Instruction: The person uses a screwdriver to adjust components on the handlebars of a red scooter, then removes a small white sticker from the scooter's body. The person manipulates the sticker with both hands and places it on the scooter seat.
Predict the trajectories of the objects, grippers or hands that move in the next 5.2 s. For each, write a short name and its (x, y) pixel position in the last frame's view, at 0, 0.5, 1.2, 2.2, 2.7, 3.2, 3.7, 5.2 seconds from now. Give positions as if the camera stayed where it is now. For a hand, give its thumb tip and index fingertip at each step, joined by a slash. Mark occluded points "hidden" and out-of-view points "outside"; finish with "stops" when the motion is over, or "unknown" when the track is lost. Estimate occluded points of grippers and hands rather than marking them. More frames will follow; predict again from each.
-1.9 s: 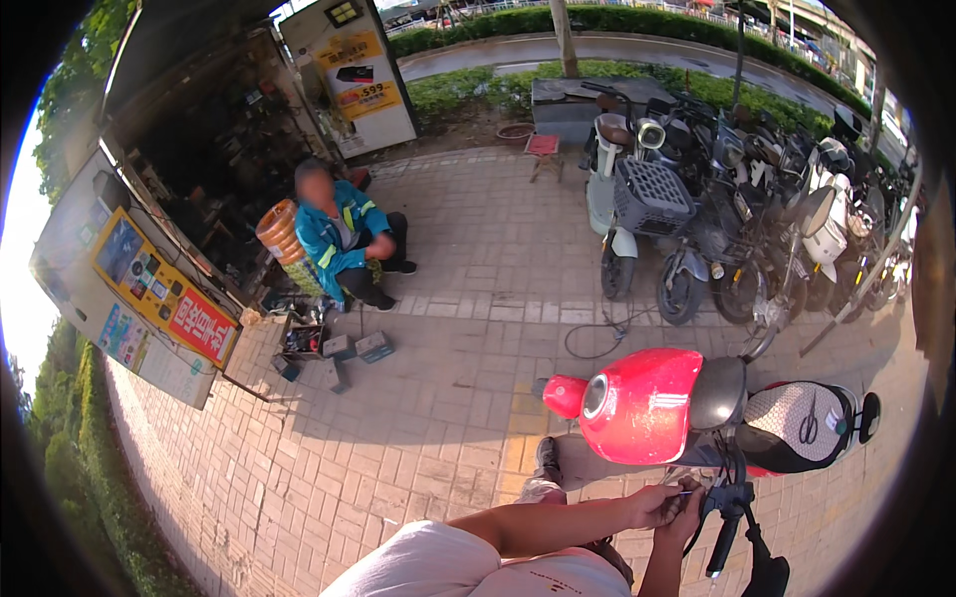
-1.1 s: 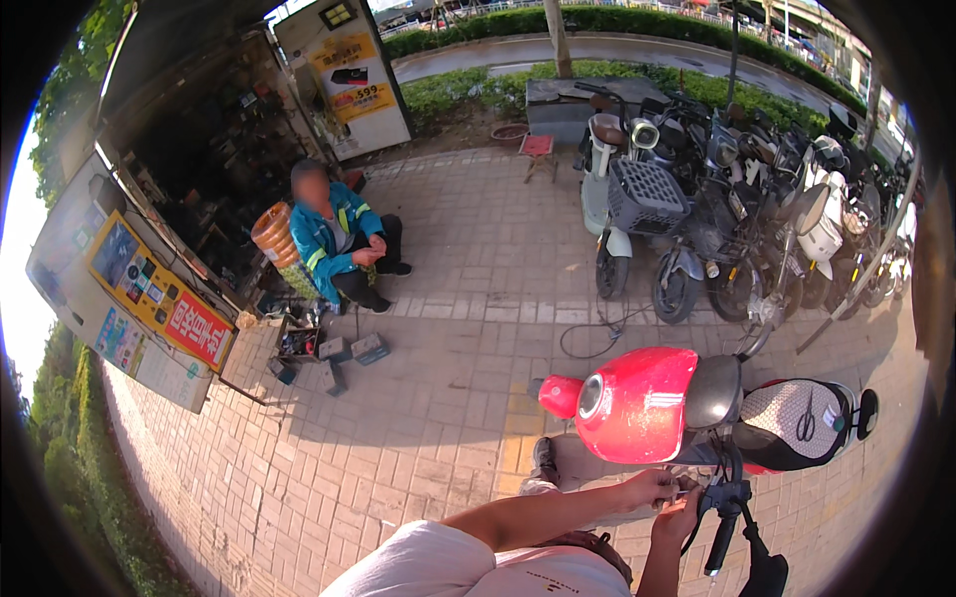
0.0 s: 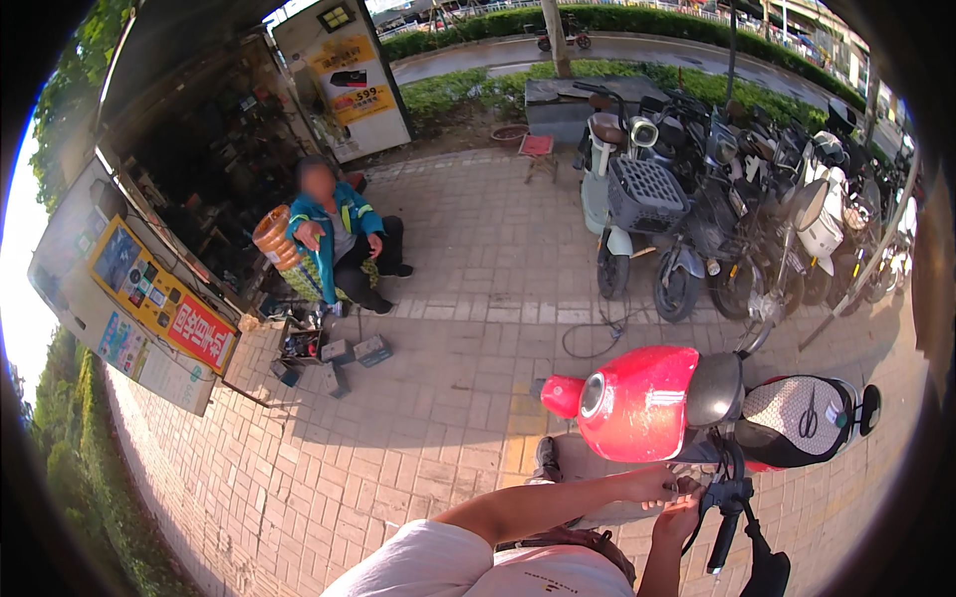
left hand: (679, 495)/(668, 500) (671, 495)/(668, 486) (673, 489)/(669, 482) (661, 492)/(656, 490) (675, 488)/(668, 483) (677, 491)/(673, 491) (683, 481)/(688, 492) (677, 487)/(674, 503)
right hand: (702, 488)/(691, 482) (701, 487)/(691, 481) (702, 484)/(690, 478) (710, 488)/(748, 481) (725, 491)/(754, 476) stops

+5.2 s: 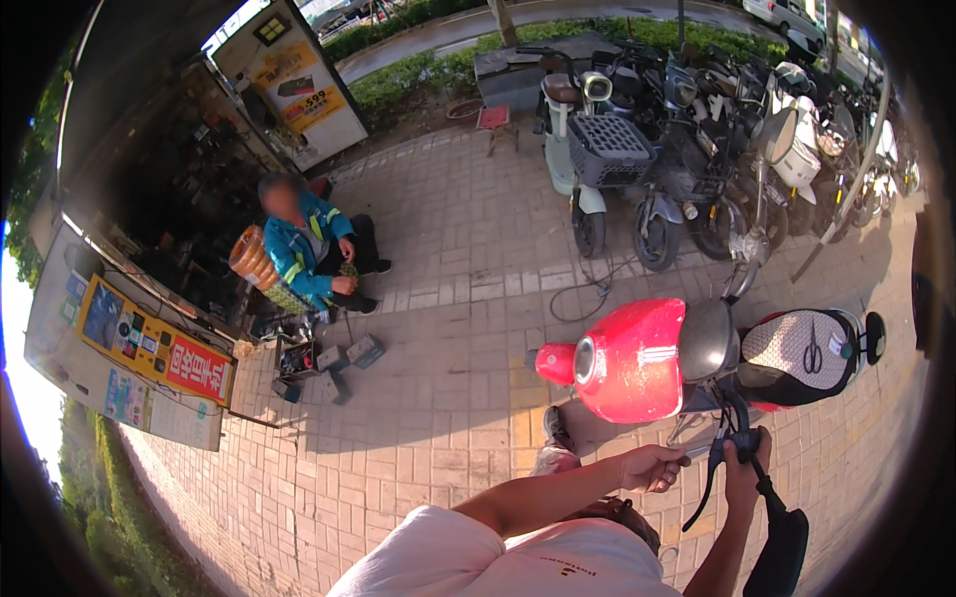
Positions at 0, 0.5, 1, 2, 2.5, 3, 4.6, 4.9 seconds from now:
small metal hex key: (693, 451) (690, 456) hidden hidden hidden (670, 439) (676, 428) (681, 431)
left hand: (684, 445)/(683, 462) (685, 450)/(679, 465) (680, 462)/(670, 469) (662, 461)/(653, 467) (661, 461)/(652, 464) (657, 454)/(653, 454) (669, 440)/(658, 440) (673, 443)/(663, 438)
right hand: (729, 448)/(758, 428) (729, 448)/(758, 429) (720, 450)/(756, 432) (713, 442)/(744, 429) (714, 441)/(743, 430) (712, 442)/(742, 429) (715, 433)/(746, 421) (717, 432)/(749, 419)

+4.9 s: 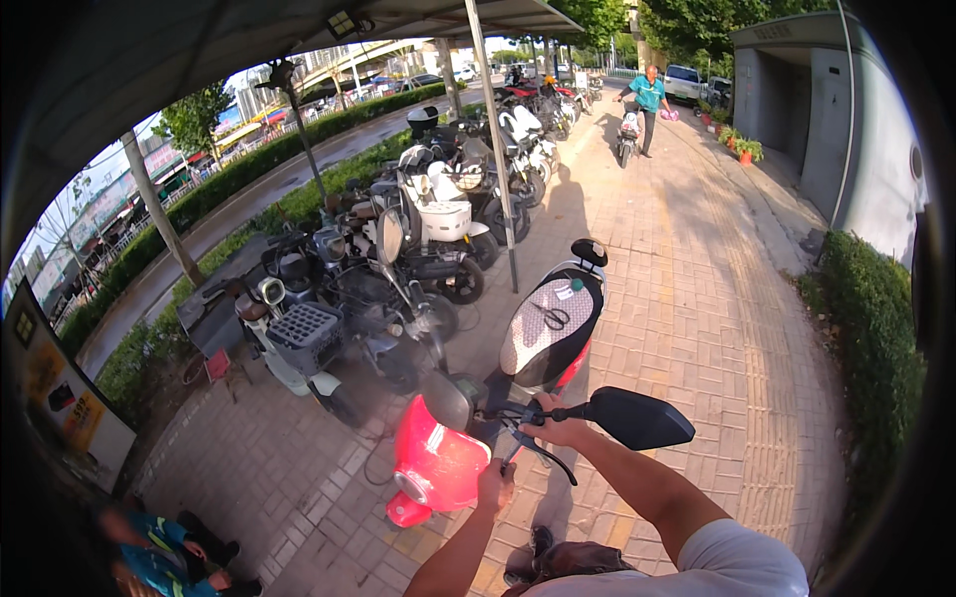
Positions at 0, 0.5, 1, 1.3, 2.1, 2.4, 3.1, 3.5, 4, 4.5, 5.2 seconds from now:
green-handled screwdriver: (575, 284) (575, 284) (575, 284) (575, 284) (569, 288) (572, 312) (602, 408) (571, 438) (525, 477) (499, 467) (501, 455)
red scooter's handlebars: (453, 398) (455, 399) (458, 398) (481, 373) (477, 370) (477, 370) (467, 389) (458, 397) stops
small metal hex key: (511, 455) (546, 468) (580, 479) (583, 373) hidden hidden hidden hidden hidden hidden hidden
left hand: (515, 465)/(507, 471) (476, 489)/(481, 498) (571, 484)/(577, 492) (599, 476)/(575, 476) (560, 477)/(562, 484) (547, 477)/(547, 490) (559, 425)/(557, 434) (567, 439)/(567, 437) (538, 495)/(510, 483) (480, 474)/(492, 472) (483, 455)/(509, 460)
right hand: (521, 430)/(536, 400) (515, 439)/(528, 405) (588, 483)/(579, 485) (588, 378)/(590, 385) (568, 299)/(572, 296) (562, 322)/(568, 321) (592, 406)/(585, 414) (611, 452)/(600, 455) (522, 468)/(513, 475) (498, 457)/(491, 463) (514, 442)/(507, 451)

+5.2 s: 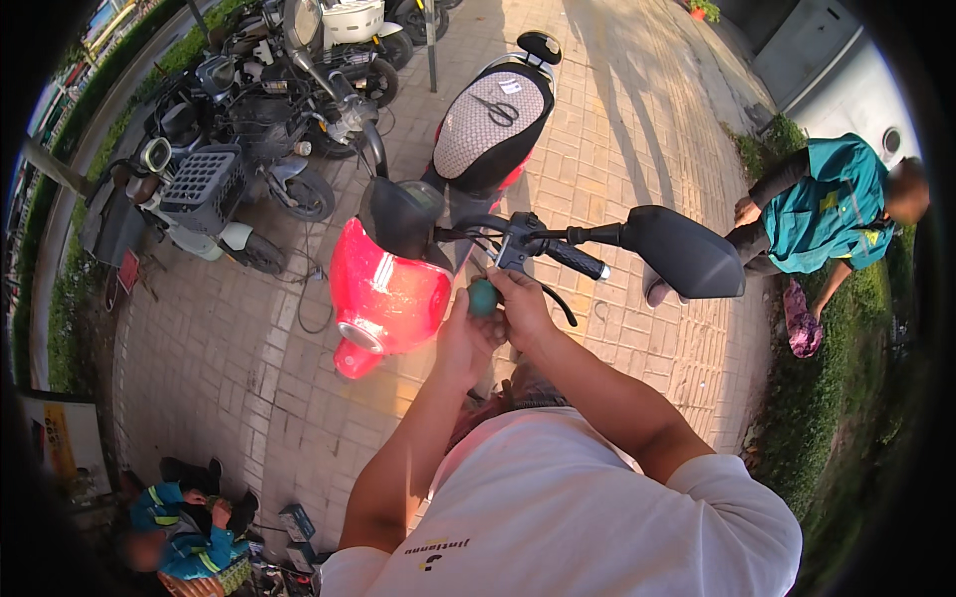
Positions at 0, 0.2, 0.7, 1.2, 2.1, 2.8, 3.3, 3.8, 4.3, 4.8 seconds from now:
green-handled screwdriver: (485, 288) (485, 289) (491, 288) (497, 288) (491, 278) (488, 279) (488, 277) (503, 315) (569, 264) (610, 230)
left hand: (457, 289)/(490, 291) (458, 289)/(490, 291) (473, 292)/(494, 293) (497, 290)/(501, 288) (503, 292)/(491, 284) (500, 286)/(491, 288) (499, 286)/(487, 284) (492, 312)/(492, 315) (590, 354)/(568, 340) (607, 269)/(572, 251)
right hand: (493, 266)/(484, 279) (493, 266)/(485, 280) (499, 270)/(490, 276) (551, 264)/(563, 258) (551, 265)/(562, 255) (551, 268)/(562, 258) (551, 269)/(560, 254) (546, 264)/(553, 251) (594, 312)/(584, 319) (590, 257)/(575, 251)

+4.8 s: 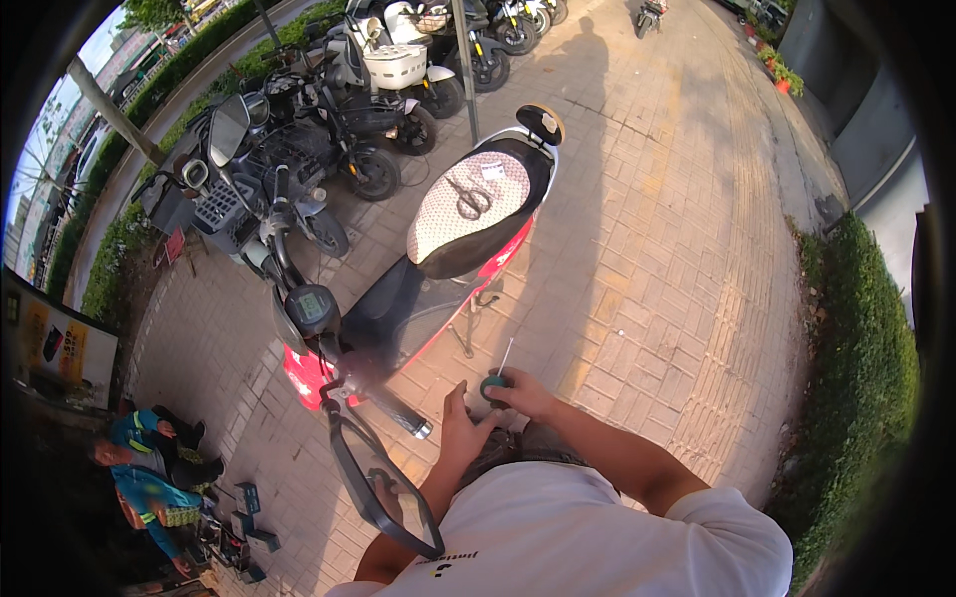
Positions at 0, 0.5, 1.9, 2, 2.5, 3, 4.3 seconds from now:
green-handled screwdriver: (496, 379) (509, 212) (485, 180) stops
red scooter's handlebars: (309, 315) (309, 315) (309, 313) (310, 316) (324, 306) (330, 318) (311, 319)
left hand: (496, 412)/(464, 382) (457, 435)/(442, 434) (451, 384)/(427, 379) (480, 399)/(455, 387) (455, 497)/(454, 487) (327, 447)/(334, 439) (243, 295)/(247, 292)
right hand: (488, 393)/(489, 377) (506, 223)/(514, 213) (435, 389)/(423, 369) (428, 391)/(418, 362) (469, 305)/(470, 283) (481, 314)/(479, 289) (389, 213)/(411, 206)

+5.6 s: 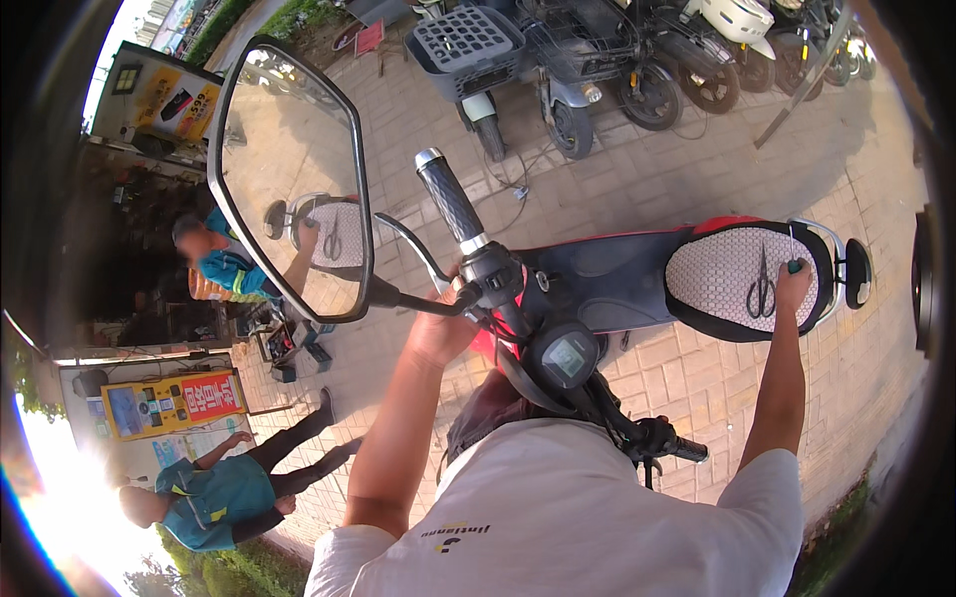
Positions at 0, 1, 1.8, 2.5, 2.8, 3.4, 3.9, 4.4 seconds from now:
green-handled screwdriver: (793, 261) (459, 340) (466, 327) (459, 331) (451, 321) (451, 309) stops
left hand: (454, 279)/(482, 257) (458, 270)/(489, 263) (466, 350)/(457, 316) (457, 353)/(448, 318) (445, 332)/(448, 295) (429, 285)/(462, 297) (432, 292)/(455, 286) (429, 289)/(457, 288)
right hand: (785, 263)/(801, 257) (476, 326)/(472, 316) (480, 319)/(475, 309) (479, 321)/(468, 310) (484, 306)/(468, 298) (481, 295)/(471, 283) stops

